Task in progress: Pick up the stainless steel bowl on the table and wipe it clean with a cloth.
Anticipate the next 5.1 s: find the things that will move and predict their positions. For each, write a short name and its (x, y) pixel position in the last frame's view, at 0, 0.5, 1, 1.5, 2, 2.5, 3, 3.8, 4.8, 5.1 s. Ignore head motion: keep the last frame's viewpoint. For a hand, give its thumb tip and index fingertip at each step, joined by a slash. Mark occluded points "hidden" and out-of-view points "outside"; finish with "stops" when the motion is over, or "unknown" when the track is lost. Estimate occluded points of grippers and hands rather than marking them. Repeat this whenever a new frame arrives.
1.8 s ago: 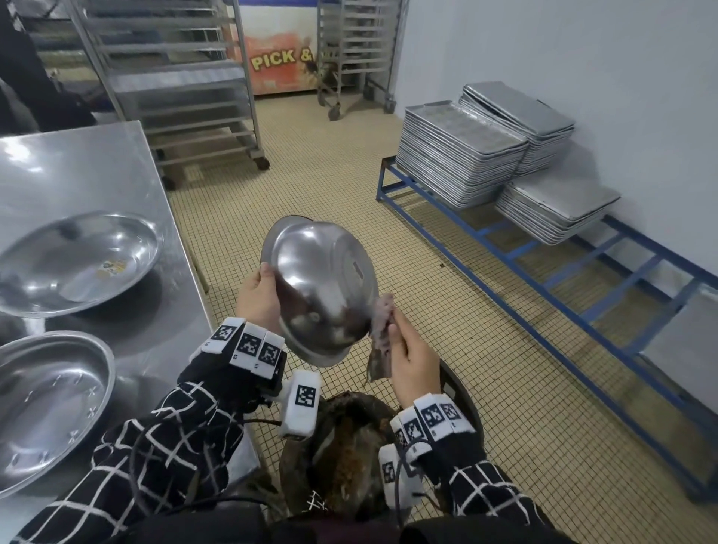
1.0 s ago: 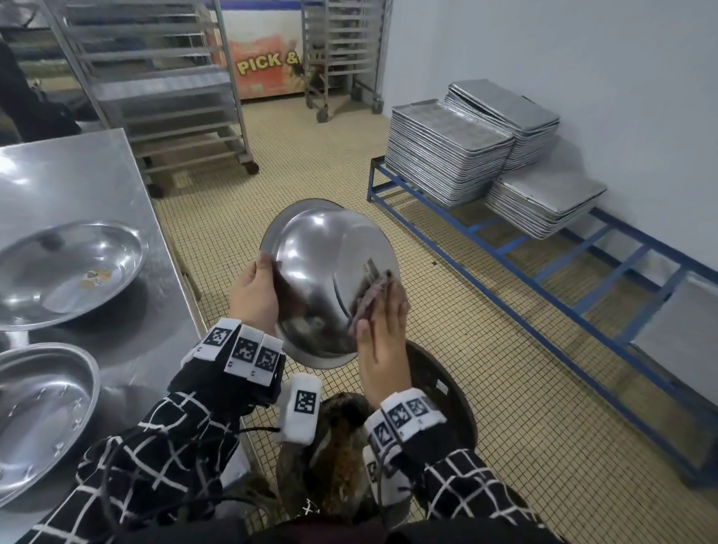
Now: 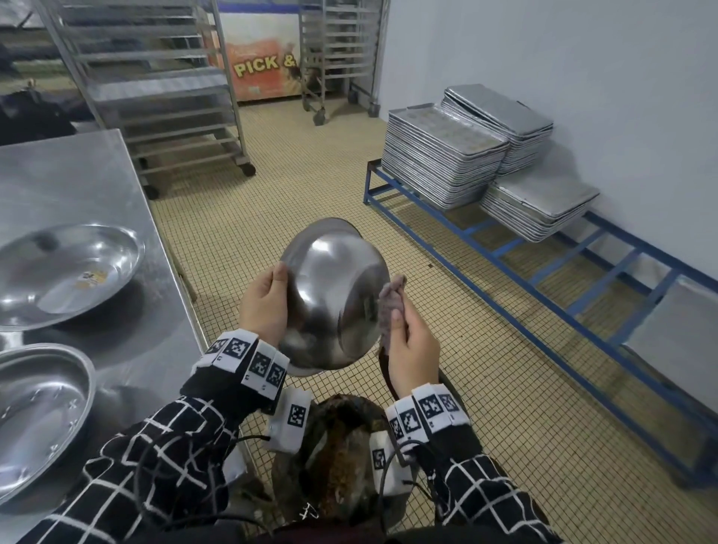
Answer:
round stainless steel bowl: (332, 295) (345, 321) (347, 322) (364, 342) (362, 359) (349, 343) (352, 328) (364, 347) (343, 344) (355, 340)
small grey-purple cloth: (389, 303) (385, 264) (374, 274) (436, 317) (394, 301) (365, 295) (392, 285) (440, 321) (359, 305) (404, 299)
left hand: (282, 260)/(300, 277) (316, 261)/(328, 290) (332, 261)/(337, 289) (314, 284)/(319, 304) (349, 307)/(348, 319) (338, 282)/(337, 309) (326, 273)/(329, 297) (322, 293)/(323, 306) (325, 279)/(325, 302) (314, 275)/(314, 302)
right hand: (394, 312)/(394, 288) (393, 279)/(389, 269) (357, 293)/(360, 263) (438, 305)/(426, 306) (392, 299)/(390, 305) (352, 321)/(352, 298) (389, 311)/(392, 283) (442, 317)/(430, 316) (350, 327)/(352, 304) (410, 302)/(395, 311)

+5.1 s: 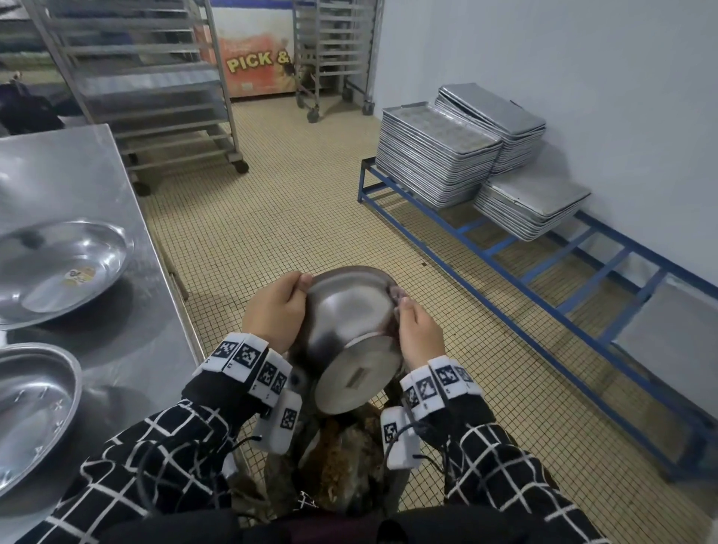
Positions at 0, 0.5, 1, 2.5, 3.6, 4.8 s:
round stainless steel bowl: (348, 339) (334, 329) (354, 350) (343, 323) (360, 344) (332, 314)
small grey-purple cloth: (397, 297) (359, 280) (428, 327) (396, 295) (429, 297) (371, 282)
left hand: (306, 273)/(306, 300) (320, 270)/(320, 297) (300, 287)/(308, 302) (300, 268)/(307, 293) (308, 287)/(318, 287) (294, 265)/(305, 287)
right hand: (403, 300)/(388, 310) (345, 295)/(352, 269) (431, 317)/(420, 315) (399, 307)/(395, 294) (428, 296)/(419, 298) (373, 298)/(374, 270)

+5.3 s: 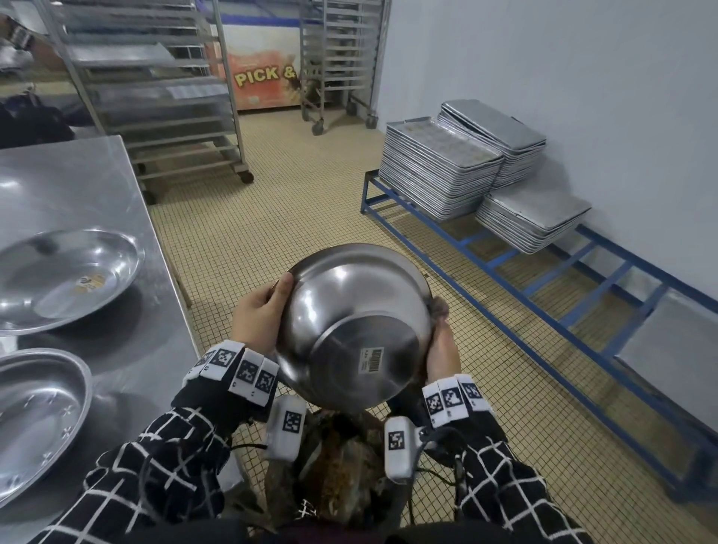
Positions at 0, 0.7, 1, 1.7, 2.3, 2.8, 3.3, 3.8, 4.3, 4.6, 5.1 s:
round stainless steel bowl: (355, 325) (363, 367) (342, 358) (335, 334) (354, 330) (365, 365) (347, 325) (342, 286) (351, 251) (340, 239) (365, 306)
small grey-purple cloth: (438, 310) (375, 297) (347, 297) (354, 303) (435, 323) (397, 305) (386, 301) (408, 338) (419, 333) (427, 330) (384, 273)
left hand: (291, 273)/(300, 299) (336, 311)/(340, 318) (316, 296)/(321, 317) (311, 282)/(317, 303) (290, 283)/(301, 298) (336, 316)/(342, 323) (321, 292)/(329, 313) (327, 299)/(317, 307) (303, 301)/(298, 300) (298, 282)/(296, 282) (321, 294)/(323, 294)
right hand: (435, 307)/(421, 314) (388, 296)/(384, 291) (360, 303)/(366, 287) (362, 322)/(352, 287) (435, 310)/(427, 315) (400, 305)/(398, 312) (388, 301)/(387, 291) (397, 318)/(396, 309) (403, 307)/(403, 309) (431, 304)/(413, 321) (392, 282)/(393, 267)

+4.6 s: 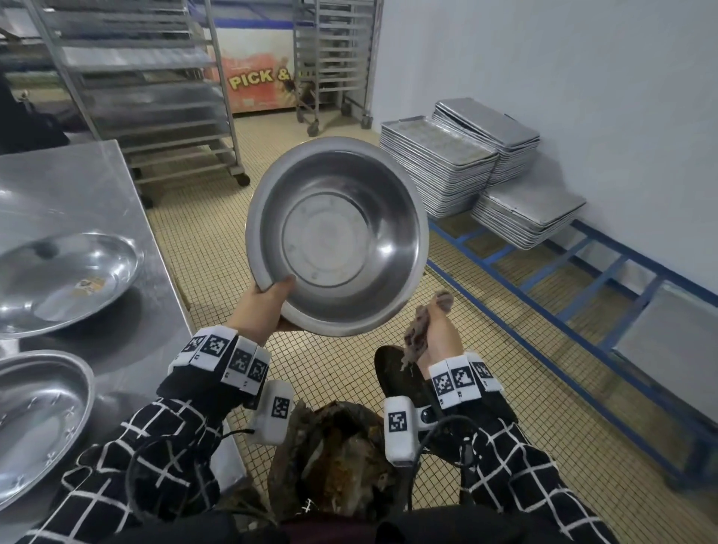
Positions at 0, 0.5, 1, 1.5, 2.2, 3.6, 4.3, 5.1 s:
round stainless steel bowl: (337, 236) (363, 300) (364, 279) (376, 259) (377, 235) (360, 255) (354, 218) (356, 258)
small grey-purple cloth: (424, 323) (381, 268) (325, 323) (380, 256) (349, 298) (439, 261) (437, 283) (368, 282)
left hand: (296, 279)/(294, 278) (319, 290)/(321, 290) (314, 271)/(316, 269) (315, 268)/(320, 270) (334, 265)/(319, 265) (309, 267)/(318, 279) (333, 293)/(331, 290) (304, 271)/(304, 261)
right hand: (427, 297)/(410, 315) (389, 277)/(390, 263) (333, 319)/(330, 306) (389, 275)/(393, 257) (343, 307)/(350, 301) (416, 267)/(450, 248) (415, 273)/(422, 269) (356, 312)/(358, 280)

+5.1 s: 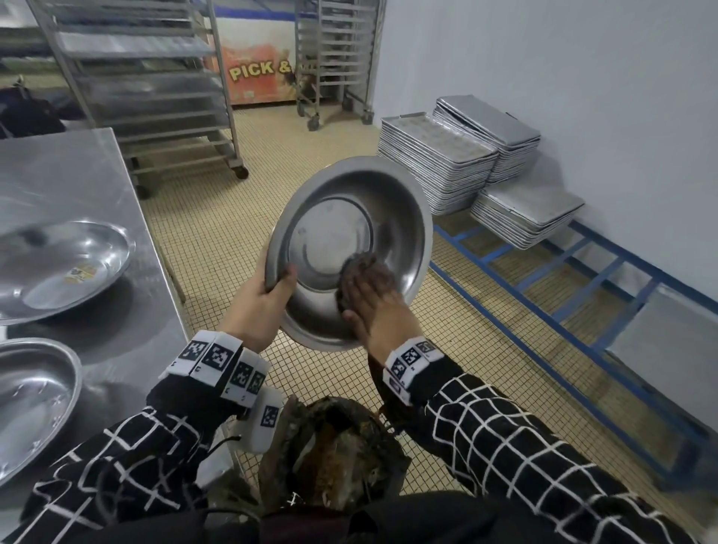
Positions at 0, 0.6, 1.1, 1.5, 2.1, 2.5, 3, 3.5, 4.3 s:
round stainless steel bowl: (349, 251) (348, 245) (348, 275) (339, 256) (302, 225) (348, 248) (333, 223) (325, 237) (341, 213)
small grey-purple cloth: (361, 277) (377, 289) (430, 257) (426, 279) (378, 309) (310, 299) (317, 295) (407, 240) (419, 281)
left hand: (296, 264)/(297, 253) (295, 260)/(290, 240) (298, 271)/(300, 273) (293, 290)/(270, 257) (278, 285)/(282, 297) (289, 271)/(303, 287) (277, 253)/(287, 259) (266, 245)/(280, 270) (303, 278)/(296, 261)
right hand: (349, 306)/(352, 274) (361, 311)/(373, 284) (409, 256)/(424, 254) (405, 278)/(412, 278) (379, 292)/(380, 293) (310, 318)/(303, 287) (312, 309)/(311, 286) (389, 259)/(420, 231) (394, 277)/(406, 272)

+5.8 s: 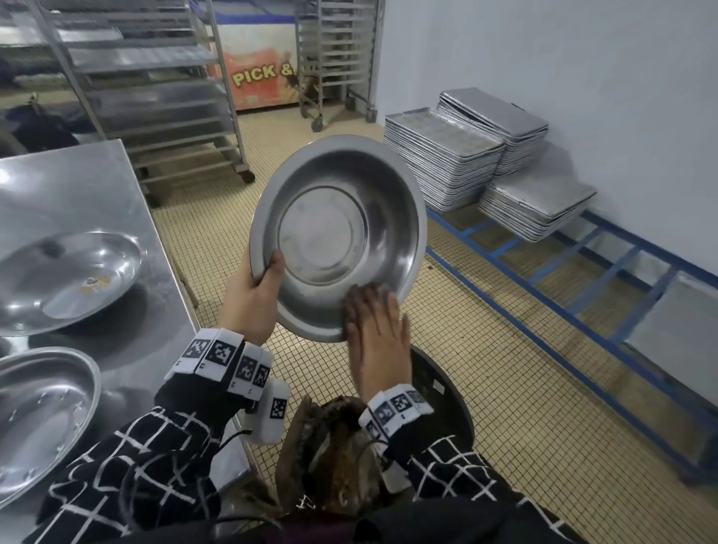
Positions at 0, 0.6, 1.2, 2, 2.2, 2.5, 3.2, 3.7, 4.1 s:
round stainless steel bowl: (338, 238) (339, 299) (314, 219) (333, 255) (325, 240) (326, 237) (341, 281) (349, 272) (337, 336)
small grey-purple cloth: (365, 299) (429, 279) (397, 299) (381, 248) (345, 300) (357, 297) (424, 231) (444, 257) (420, 275)
left hand: (283, 253)/(287, 248) (281, 288)/(282, 282) (275, 282)/(278, 277) (278, 260)/(281, 251) (269, 252)/(272, 240) (269, 254)/(272, 244) (283, 286)/(282, 283) (287, 273)/(281, 263) (271, 288)/(276, 290)
right hand: (359, 319)/(363, 289) (409, 283)/(416, 284) (398, 276)/(398, 282) (369, 284)/(371, 254) (337, 312)/(324, 293) (354, 317)/(350, 292) (412, 244)/(424, 249) (426, 259)/(431, 268) (403, 281)/(408, 286)

